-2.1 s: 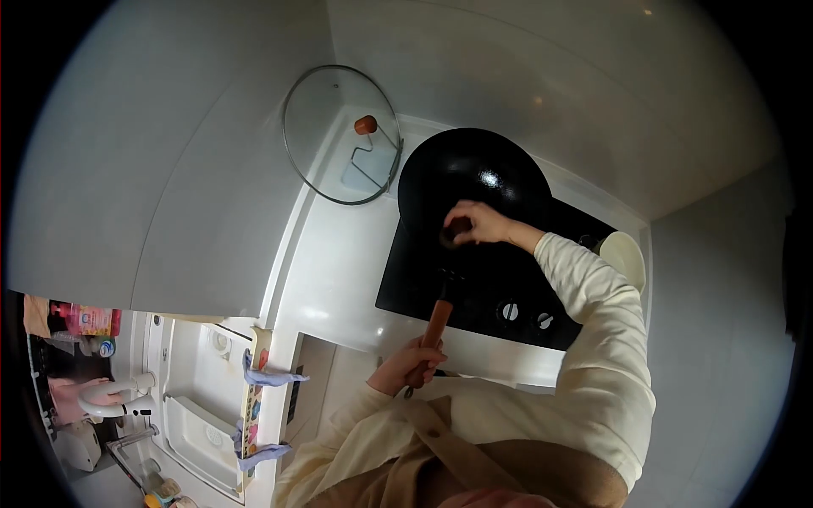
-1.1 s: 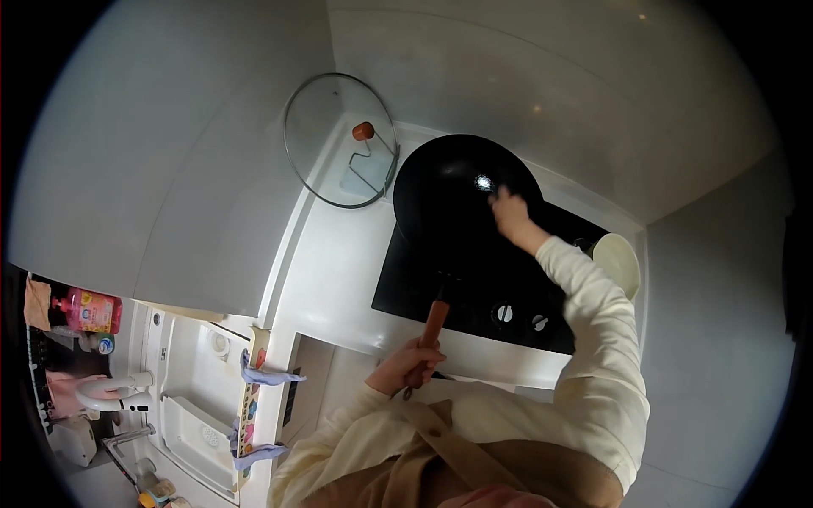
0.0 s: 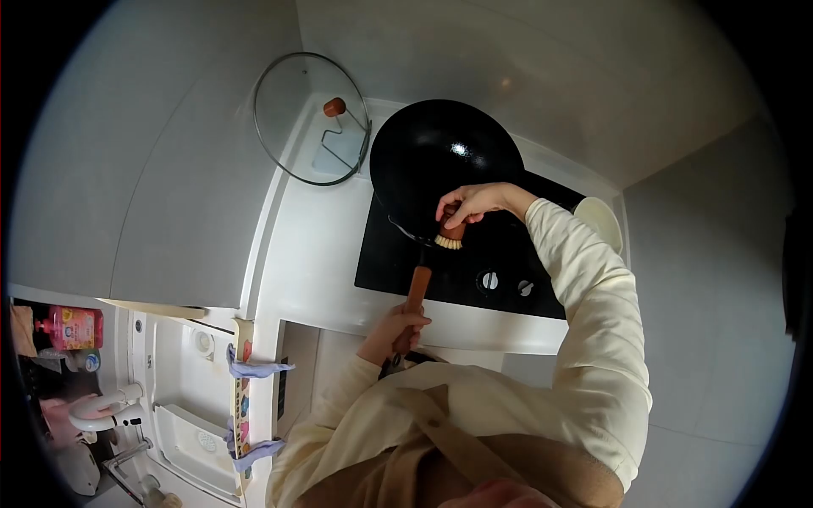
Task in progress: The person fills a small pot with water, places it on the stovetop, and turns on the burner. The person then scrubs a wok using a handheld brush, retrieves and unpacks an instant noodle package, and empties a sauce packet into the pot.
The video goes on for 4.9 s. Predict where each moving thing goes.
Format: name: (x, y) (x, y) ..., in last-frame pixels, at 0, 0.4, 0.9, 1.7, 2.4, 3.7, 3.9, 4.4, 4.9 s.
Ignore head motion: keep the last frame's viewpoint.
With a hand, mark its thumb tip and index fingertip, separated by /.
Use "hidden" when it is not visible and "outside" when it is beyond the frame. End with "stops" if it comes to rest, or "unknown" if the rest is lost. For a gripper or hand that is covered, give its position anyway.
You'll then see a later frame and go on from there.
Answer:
round wooden scrub brush: (451, 230) (520, 155) (456, 293) (350, 307) (346, 435) (350, 491) (347, 500) outside outside
silver stove knob: (526, 288) (526, 288) (526, 288) (490, 280) hidden (498, 268) hidden hidden hidden
left hand: (430, 317)/(418, 315) (408, 298)/(406, 289) (469, 320)/(462, 284) (374, 326)/(351, 292) (361, 439)/(345, 421) (361, 493)/(351, 484) (361, 503)/(345, 490) outside outside
right hand: (454, 230)/(444, 223) (528, 150)/(529, 147) (484, 289)/(446, 293) (485, 285)/(490, 278) (490, 276)/(491, 275) (496, 275)/(496, 265) (467, 322)/(480, 313) outside outside

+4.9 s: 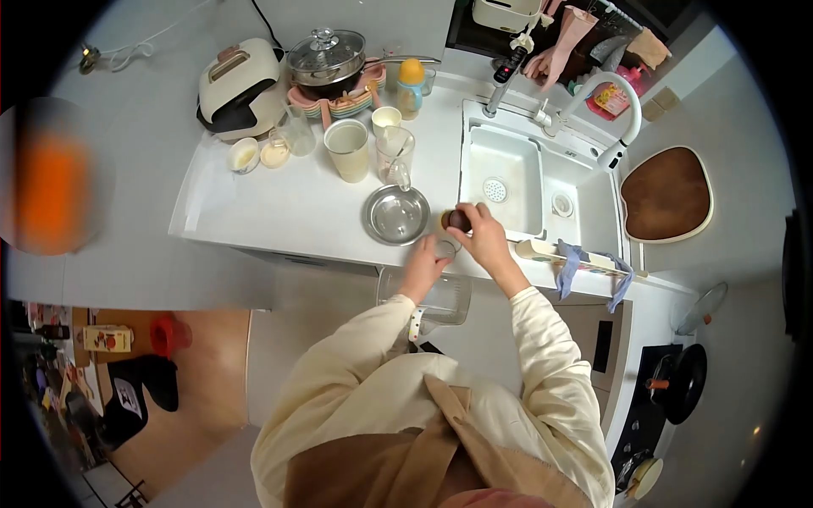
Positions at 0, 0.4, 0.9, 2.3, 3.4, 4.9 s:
round wooden scrub brush: (456, 221) (454, 235) (448, 245) (509, 164) (483, 52) hidden
wire ring brush holder: (445, 249) (448, 260) hidden (492, 182) hidden hidden
left hand: (447, 259)/(437, 235) (440, 249)/(435, 238) (442, 251)/(442, 240) (475, 241)/(461, 211) (399, 300)/(379, 287) (218, 451)/(208, 446)
right hand: (452, 231)/(461, 210) (448, 250)/(455, 228) (444, 258)/(450, 234) (512, 163)/(511, 152) (483, 46)/(484, 43) (121, 402)/(116, 394)

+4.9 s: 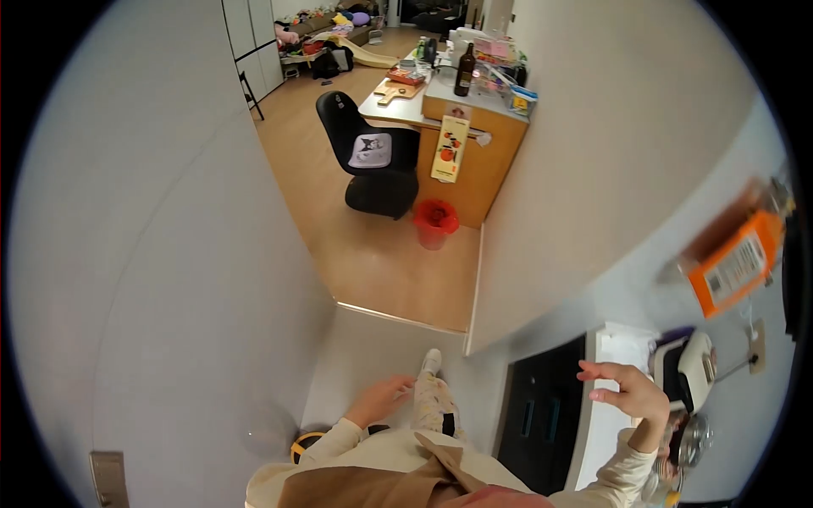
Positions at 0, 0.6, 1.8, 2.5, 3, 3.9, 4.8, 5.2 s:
red instant noodle bag: (406, 77) (406, 77) (407, 76) (367, 46) (281, 74) (312, 92) (392, 138) (461, 218)
left hand: (406, 395)/(410, 379) (347, 200)/(344, 194) (280, 102)/(278, 102) (338, 56)/(343, 53) (302, 67)/(303, 70) (334, 88)/(331, 93) (411, 150)/(407, 154) (507, 272)/(494, 267)
right hand: (594, 395)/(587, 363) (383, 95)/(373, 97) (420, 81)/(419, 87) (378, 42)/(379, 45) (273, 71)/(274, 73) (298, 91)/(300, 94) (403, 143)/(402, 146) (440, 199)/(448, 194)

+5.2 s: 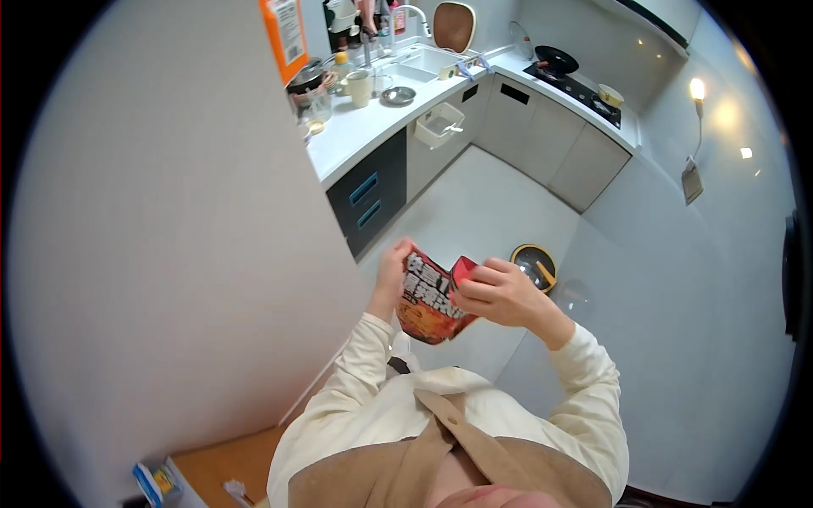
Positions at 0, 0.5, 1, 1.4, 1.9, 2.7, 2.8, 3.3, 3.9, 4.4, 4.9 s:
red instant noodle bag: (433, 298) (390, 141) (385, 130) (372, 111) (355, 103) (365, 120) (365, 116) (367, 127) (348, 124) (328, 121) (318, 165)
red wrapper strip: (462, 271) (521, 158) (391, 116) (366, 73) stops
left hand: (407, 236)/(414, 250) (353, 113)/(365, 119) (344, 109)/(355, 114) (334, 95)/(343, 100) (340, 93)/(333, 97) (366, 125)/(354, 117) (364, 122)/(351, 116) (340, 127)/(348, 136) (325, 109)/(324, 116) (305, 115)/(305, 121) (299, 176)/(304, 183)
right hand: (473, 298)/(467, 294) (549, 155)/(546, 161) (414, 113)/(409, 115) (377, 85)/(374, 89) (354, 81)/(356, 83) (373, 99)/(365, 94) (370, 91)/(365, 91) (379, 113)/(374, 116) (372, 106)/(377, 118) (377, 110)/(376, 91) (369, 117)/(350, 110)

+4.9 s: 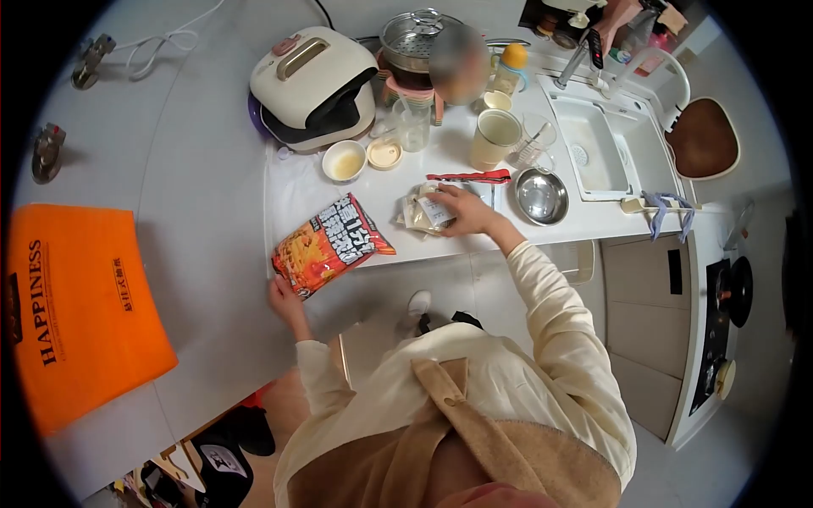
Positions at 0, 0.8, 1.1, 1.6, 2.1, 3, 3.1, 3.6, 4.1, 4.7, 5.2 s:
red instant noodle bag: (329, 246) (330, 226) stops
clear packet of pale vegetables: (427, 210) (431, 181) (435, 176) (443, 167) stops
small clear packet with orange label: hidden (420, 213) (420, 213) (419, 206) (451, 185) (404, 269) (397, 271) (401, 262) (404, 251) (406, 235) (406, 235)
gray-brown sauce packet: hidden hidden hidden hidden (413, 208) (412, 211) (411, 210) (410, 215) (411, 201) (444, 235) (499, 237)
left hand: (279, 274)/(286, 279) (290, 260)/(276, 257) (315, 271)/(294, 265) (423, 252)/(417, 236) (422, 229)/(419, 218) (403, 282)/(402, 274) (397, 287)/(396, 279) (403, 274)/(399, 269) (408, 262)/(390, 257) (432, 234)/(442, 230) (500, 265)/(500, 219)
right hand: (445, 231)/(429, 195) (444, 203)/(431, 190) (448, 190)/(442, 181) (425, 217)/(425, 208) (468, 177)/(465, 179) (419, 238)/(414, 204) (418, 230)/(412, 201) (430, 209)/(424, 203) (420, 217)/(421, 215) (456, 261)/(454, 252) (535, 215)/(526, 219)

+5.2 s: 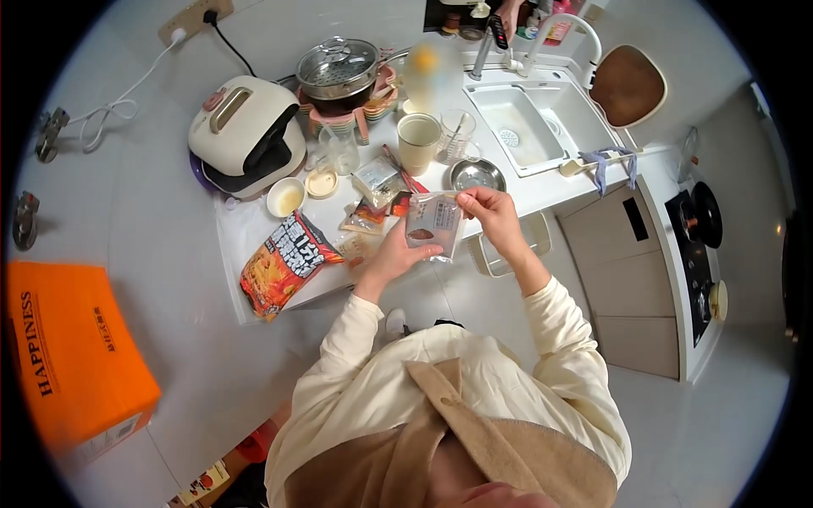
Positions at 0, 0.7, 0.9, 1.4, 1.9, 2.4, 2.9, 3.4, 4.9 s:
gray-brown sauce packet: (433, 225) (465, 232) (475, 248) (525, 239) (541, 240) (545, 284) (543, 282) (564, 286) (734, 326)
left hand: (442, 250)/(432, 210) (460, 261)/(464, 212) (464, 245)/(482, 215) (525, 213)/(521, 216) (539, 218)/(537, 223) (551, 262)/(548, 264) (547, 242)/(543, 258) (560, 253)/(555, 260) (731, 317)/(729, 325)
right hand: (462, 195)/(455, 202) (509, 216)/(501, 201) (504, 223)/(504, 218) (535, 216)/(542, 213) (576, 241)/(586, 243) (563, 270)/(566, 262) (567, 298)/(569, 293) (593, 300)/(596, 303) (745, 328)/(744, 329)

